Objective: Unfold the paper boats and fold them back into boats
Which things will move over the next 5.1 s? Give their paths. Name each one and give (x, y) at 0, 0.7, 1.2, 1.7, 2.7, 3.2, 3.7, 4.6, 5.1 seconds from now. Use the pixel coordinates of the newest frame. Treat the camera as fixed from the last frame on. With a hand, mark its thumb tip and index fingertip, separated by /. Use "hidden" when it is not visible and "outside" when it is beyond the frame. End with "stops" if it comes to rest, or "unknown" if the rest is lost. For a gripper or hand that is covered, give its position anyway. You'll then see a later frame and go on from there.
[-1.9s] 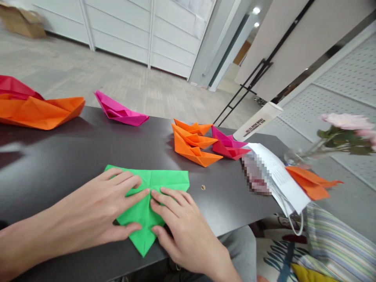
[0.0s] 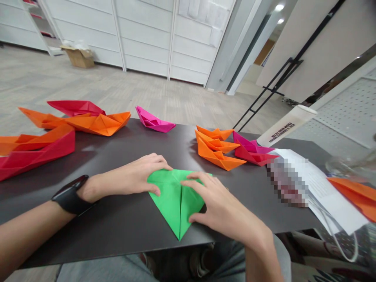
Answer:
green origami paper: (179, 196) (181, 196) (177, 191) (177, 189) (177, 194) (177, 190) (178, 178) (173, 181) (174, 180)
left hand: (162, 192)/(172, 173) (158, 191)/(166, 194) (164, 191)/(169, 185) (165, 195)/(174, 191) (149, 185)/(160, 181) (149, 177)/(160, 177) (151, 183)/(161, 176) (151, 172)/(148, 164) (149, 174)/(146, 164)
right hand: (191, 216)/(181, 188) (193, 214)/(187, 189) (191, 201)/(185, 187) (188, 205)/(177, 190) (200, 213)/(190, 195) (205, 212)/(196, 199) (202, 193)/(191, 188) (203, 185)/(203, 175) (207, 183)/(198, 180)

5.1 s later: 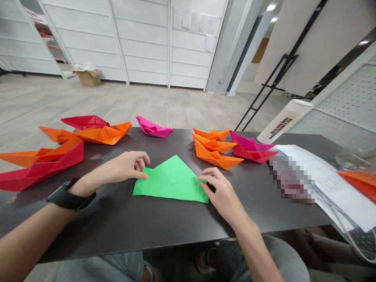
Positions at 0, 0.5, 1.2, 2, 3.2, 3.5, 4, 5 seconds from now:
green origami paper: (173, 181) (171, 182) (172, 177) (171, 174) (171, 173) (169, 175) (170, 178) (170, 173)
left hand: (149, 177)/(147, 167) (142, 198)/(150, 183) (143, 181)/(143, 183) (146, 175)/(152, 180) (160, 181)/(161, 170) (162, 182)/(163, 179) (163, 181)/(166, 178) (162, 181)/(160, 179)
right hand: (204, 182)/(196, 180) (195, 205)/(188, 186) (200, 187)/(192, 178) (197, 193)/(184, 187) (201, 186)/(197, 180) (198, 191)/(199, 192) (200, 193)/(195, 176) (206, 188)/(200, 191)

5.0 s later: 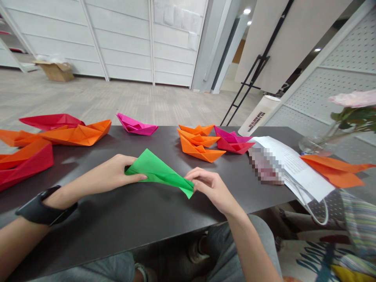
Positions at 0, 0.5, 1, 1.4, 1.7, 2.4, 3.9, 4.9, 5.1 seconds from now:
green origami paper: (155, 169) (156, 172) (158, 172) (156, 168) (156, 169) (157, 170) (160, 176) (159, 170) (159, 170)
right hand: (191, 180)/(185, 184) (185, 192)/(181, 180) (188, 187)/(185, 187) (183, 197)/(181, 181) (186, 183)/(184, 179) (201, 171)/(190, 181) (188, 188)/(193, 186) (195, 172)/(196, 171) (189, 178)/(188, 172)

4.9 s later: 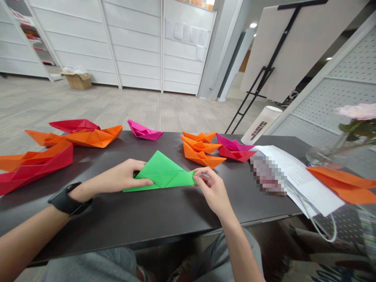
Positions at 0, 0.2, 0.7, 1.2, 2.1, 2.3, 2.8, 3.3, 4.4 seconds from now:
green origami paper: (162, 172) (162, 172) (172, 163) (175, 161) (171, 160) (175, 160) stops
left hand: (153, 184)/(153, 182) (153, 182)/(155, 181) (145, 169)/(144, 173) (148, 163)/(146, 167) (150, 162)/(144, 152) (150, 161)/(143, 156) (150, 160)/(148, 155) (151, 170)/(147, 166) (147, 166)/(148, 161)
right hand: (194, 176)/(196, 175) (189, 182)/(188, 176) (199, 172)/(197, 172) (200, 170)/(199, 171) (197, 174)/(193, 175) (196, 173)/(193, 174) (197, 172)/(195, 172) stops

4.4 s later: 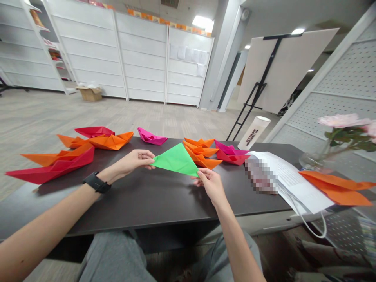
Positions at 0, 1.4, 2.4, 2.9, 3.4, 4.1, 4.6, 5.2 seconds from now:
green origami paper: (177, 161) (170, 174) (177, 186) (179, 189) (178, 195) stops
left hand: (156, 163)/(156, 160) (172, 172)/(165, 177) (160, 186)/(173, 185) (167, 193)/(173, 192) (167, 183)/(174, 186) (159, 192)/(166, 196) (163, 191)/(160, 195) (169, 186)/(179, 171)
right hand: (196, 170)/(196, 171) (172, 177)/(168, 164) (194, 191)/(180, 184) (193, 195)/(180, 191) (192, 183)/(183, 183) (193, 207)/(189, 187) (195, 203)/(190, 188) (196, 202)/(189, 188)

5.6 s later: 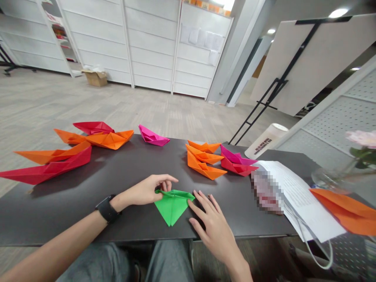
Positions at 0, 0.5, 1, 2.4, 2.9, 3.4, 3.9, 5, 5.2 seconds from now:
green origami paper: (173, 204) (168, 209) (163, 208) (161, 199) (162, 200) (164, 204) (162, 219) stops
left hand: (165, 196)/(176, 184) (164, 193)/(156, 192) (139, 200)/(153, 201) (156, 232)/(163, 208) (154, 238)/(162, 210) (144, 247)/(150, 215) (139, 241)/(146, 231) (145, 219)/(149, 216) (146, 215)/(153, 214)
right hand: (193, 219)/(187, 201) (183, 218)/(190, 188) (183, 215)/(169, 198) (172, 204)/(166, 200) (166, 237)/(163, 208) (182, 231)/(174, 209) (177, 241)/(167, 220) (181, 219)/(180, 204) (183, 217)/(176, 211)

